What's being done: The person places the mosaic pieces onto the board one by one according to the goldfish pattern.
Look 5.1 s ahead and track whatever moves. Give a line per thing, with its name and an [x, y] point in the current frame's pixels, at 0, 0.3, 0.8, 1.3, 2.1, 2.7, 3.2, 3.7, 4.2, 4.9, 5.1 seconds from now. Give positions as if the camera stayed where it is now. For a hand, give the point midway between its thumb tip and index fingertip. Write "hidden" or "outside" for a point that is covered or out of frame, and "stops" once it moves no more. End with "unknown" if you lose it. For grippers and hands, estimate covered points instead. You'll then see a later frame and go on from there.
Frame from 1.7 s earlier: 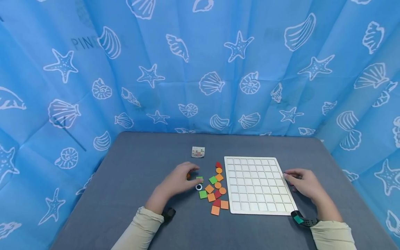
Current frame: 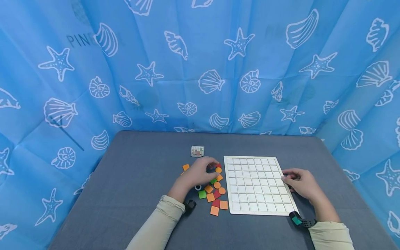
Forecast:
orange round mosaic piece: [219, 169] [219, 169] [219, 170] [218, 170] [218, 170] [231, 173] stops
left hand: [223, 170] [224, 170] [224, 170] [224, 171] [226, 171] [238, 174] [239, 174] [238, 174] [228, 175] [221, 186] [221, 186]

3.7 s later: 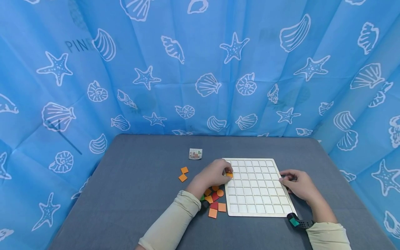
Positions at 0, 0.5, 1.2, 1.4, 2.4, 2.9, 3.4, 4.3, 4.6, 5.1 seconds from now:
orange round mosaic piece: [215, 187] [215, 187] [215, 187] [216, 188] [215, 189] [215, 190] [225, 185] [232, 190] stops
left hand: [236, 176] [226, 177] [219, 188] [219, 188] [220, 191] [220, 192] [230, 188] [234, 192] stops

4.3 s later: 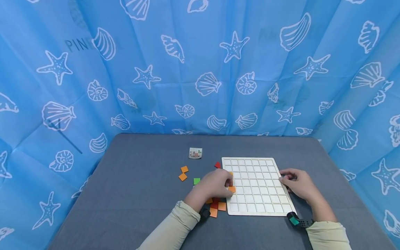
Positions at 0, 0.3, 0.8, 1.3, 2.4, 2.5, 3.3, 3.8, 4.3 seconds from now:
orange round mosaic piece: hidden hidden hidden hidden [222, 191] [222, 192] [227, 189] [237, 192] [241, 197]
left hand: [234, 191] [234, 190] [234, 190] [232, 189] [227, 194] [227, 194] [233, 191] [243, 194] [245, 199]

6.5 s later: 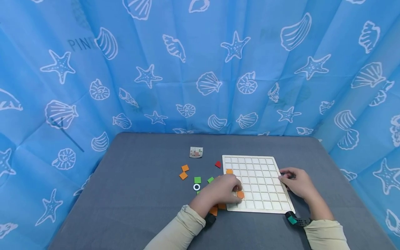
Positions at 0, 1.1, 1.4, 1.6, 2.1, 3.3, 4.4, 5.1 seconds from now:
left hand: [244, 197] [202, 174] [197, 173] [196, 173] [190, 174] [218, 189] [220, 197] [219, 195]

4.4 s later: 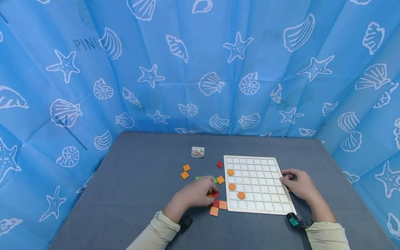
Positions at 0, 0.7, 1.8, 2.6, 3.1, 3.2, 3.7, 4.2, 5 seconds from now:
red quarter-circle mosaic piece: [216, 196] [215, 193] [223, 190] [251, 194] stops
left hand: [221, 197] [220, 195] [230, 193] [256, 198] [251, 197] [250, 197] [252, 198] [250, 189] [218, 175]

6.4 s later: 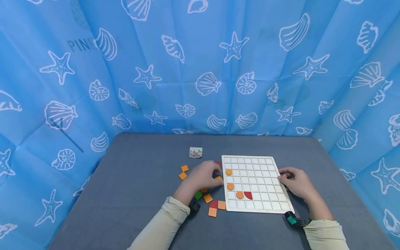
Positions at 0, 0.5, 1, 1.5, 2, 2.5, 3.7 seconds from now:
orange square mosaic piece: [219, 179] [219, 179] [219, 179] [219, 179] [219, 179] [230, 178] [257, 194]
left hand: [226, 179] [226, 182] [225, 181] [225, 182] [225, 181] [236, 178] [264, 195]

